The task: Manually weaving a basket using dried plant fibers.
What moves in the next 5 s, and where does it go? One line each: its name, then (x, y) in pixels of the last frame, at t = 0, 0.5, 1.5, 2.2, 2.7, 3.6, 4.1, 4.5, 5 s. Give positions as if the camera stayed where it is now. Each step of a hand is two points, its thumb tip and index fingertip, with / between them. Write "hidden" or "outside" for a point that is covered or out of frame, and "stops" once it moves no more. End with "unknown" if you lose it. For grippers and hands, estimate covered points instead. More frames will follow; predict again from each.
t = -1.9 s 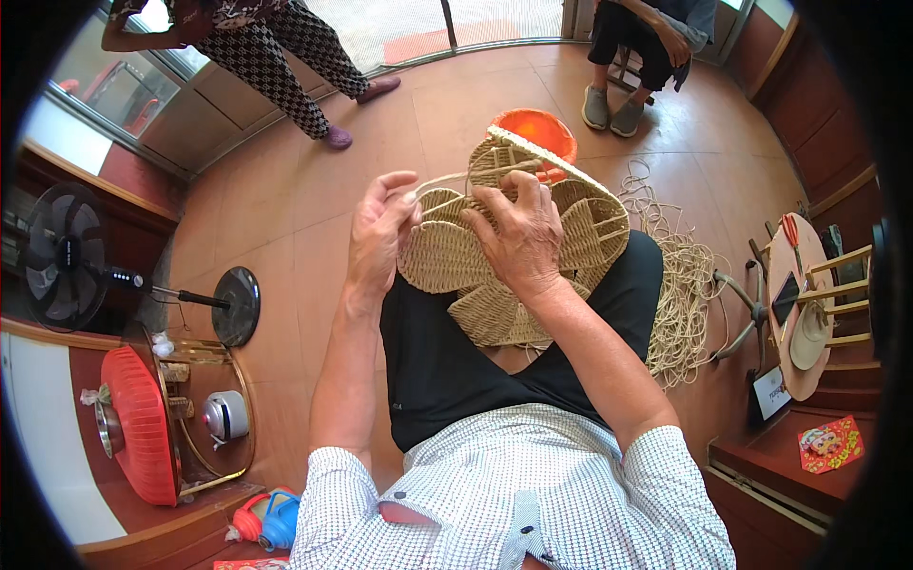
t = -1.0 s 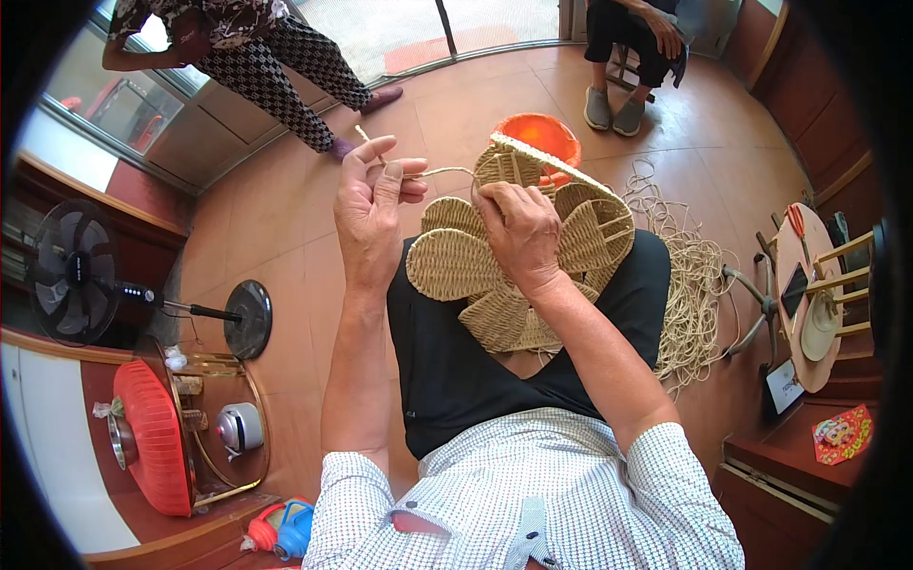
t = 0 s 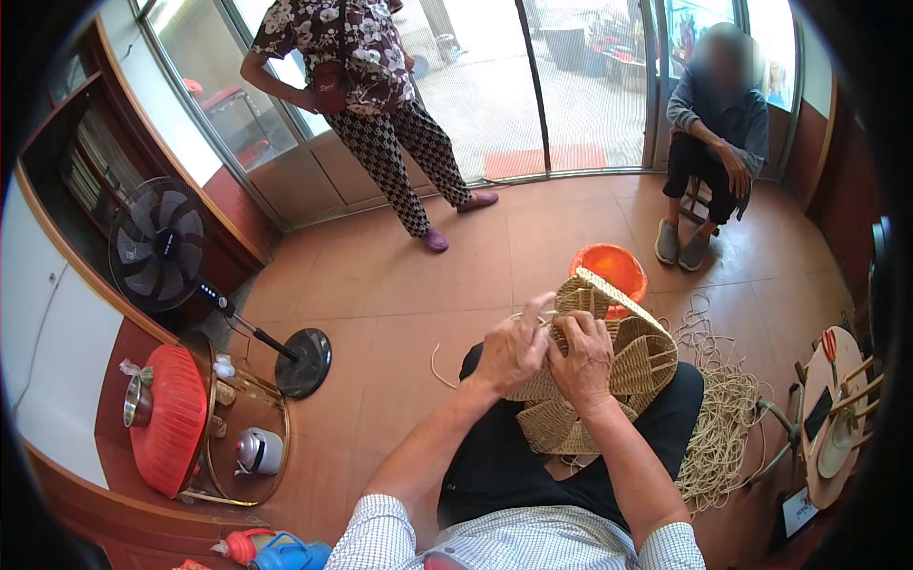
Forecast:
flower-shaped woven basket: (588, 368) (592, 384) (586, 373) (581, 370) (577, 367) (589, 379) (589, 374) (586, 373) (610, 378)
dried fiber weaving strand: (549, 315) (549, 301) (547, 272) (539, 295) (544, 299) (588, 303) (619, 306) (597, 309) hidden
left hand: (544, 333)/(547, 292) (571, 370)/(579, 328) (578, 314)/(569, 315) (574, 332)/(581, 320) (568, 330)/(575, 319) (588, 327)/(586, 319) (603, 315)/(598, 312) (605, 307)/(595, 309) (632, 326)/(633, 320)
right hand: (553, 342)/(560, 324) (560, 335)/(567, 330) (595, 309)/(599, 299) (584, 314)/(593, 311) (583, 313)/(587, 316) (624, 316)/(622, 334) (642, 293)/(634, 282) (630, 328)/(628, 315) (633, 331)/(623, 324)

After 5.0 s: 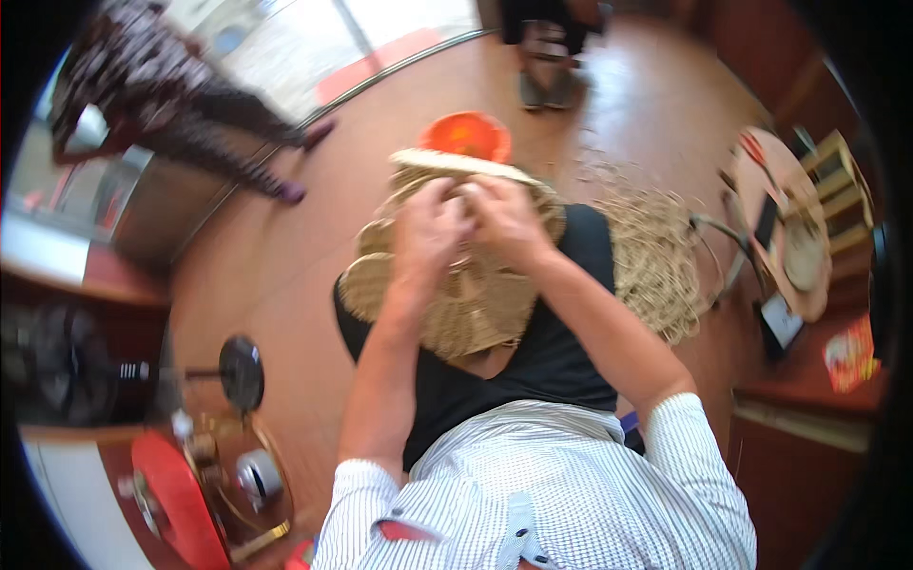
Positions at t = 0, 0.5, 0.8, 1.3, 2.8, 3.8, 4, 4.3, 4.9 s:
flower-shaped woven basket: (459, 259) (435, 263) (426, 255) (424, 256) (427, 259) (417, 263) stops
dried fiber weaving strand: hidden hidden hidden hidden (357, 191) (428, 181) (400, 200) (402, 196) (374, 173)
left hand: (452, 195)/(453, 187) (435, 208)/(442, 199) (429, 205)/(425, 196) (433, 200)/(429, 196) (416, 200)/(412, 183) (426, 193)/(425, 185) (408, 205)/(407, 202) (389, 194)/(391, 194) (379, 190)/(369, 172)
right hand: (456, 199)/(444, 197) (437, 188)/(431, 195) (435, 189)/(432, 188) (460, 182)/(455, 194) (433, 183)/(445, 177) (439, 187)/(442, 178) (428, 191)/(423, 177) (426, 202)/(418, 187) (405, 217)/(404, 192)

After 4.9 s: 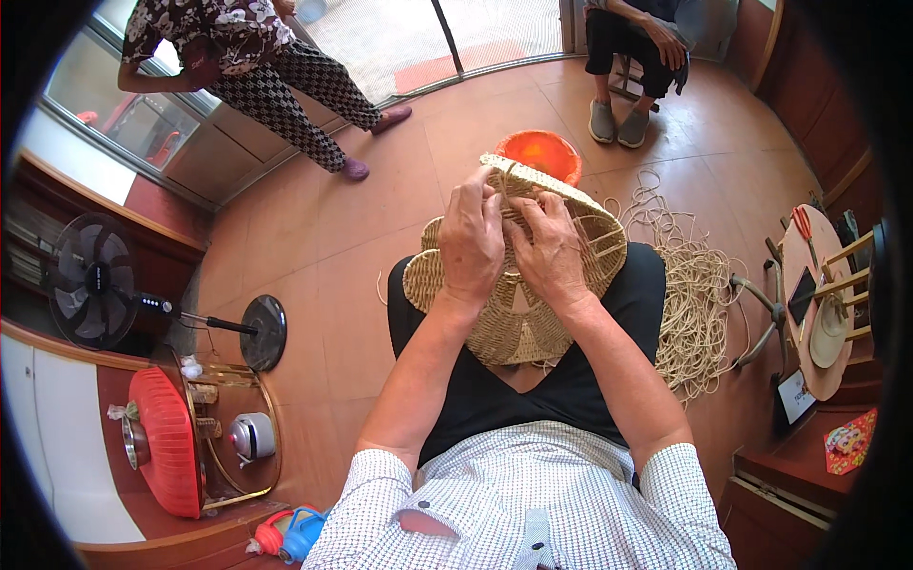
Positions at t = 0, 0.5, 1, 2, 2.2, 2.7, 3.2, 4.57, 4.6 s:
dried fiber weaving strand: (495, 177) hidden hidden (483, 209) (486, 219) (479, 222) (473, 222) (518, 205) (521, 206)
left hand: (495, 195)/(491, 174) (511, 210)/(501, 196) (510, 198)/(502, 204) (487, 209)/(483, 218) (478, 216)/(477, 222) (465, 222)/(466, 226) (456, 225)/(456, 227) (490, 410)/(484, 409) (484, 410)/(479, 410)
right hand: (510, 227)/(515, 203) (513, 228)/(518, 209) (515, 224)/(518, 205) (515, 232)/(519, 201) (524, 238)/(523, 206) (509, 214)/(501, 201) (495, 215)/(492, 211) (532, 220)/(529, 212) (532, 220)/(528, 211)

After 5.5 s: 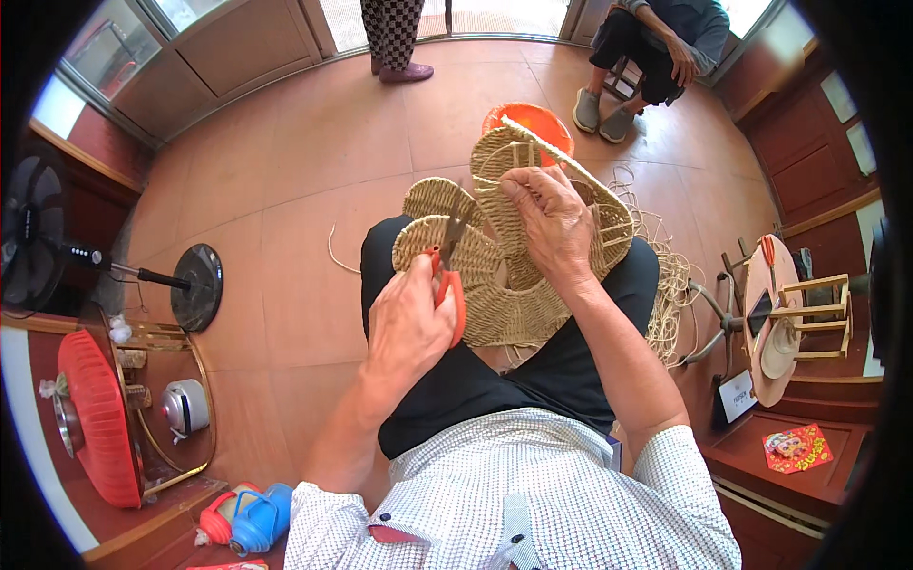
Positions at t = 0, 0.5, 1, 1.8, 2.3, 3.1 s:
red-handled scissors: (447, 268) (453, 243) (454, 235) (360, 239) (326, 242) (326, 242)
left hand: (446, 284)/(431, 275) (453, 269)/(436, 271) (454, 254)/(436, 263) (365, 346)/(362, 356) (357, 306)/(358, 307) (381, 295)/(382, 293)
right hand: (507, 184)/(509, 179) (503, 184)/(505, 179) (504, 183)/(503, 178) (501, 187)/(504, 180) (508, 188)/(511, 183) (523, 201)/(525, 189)

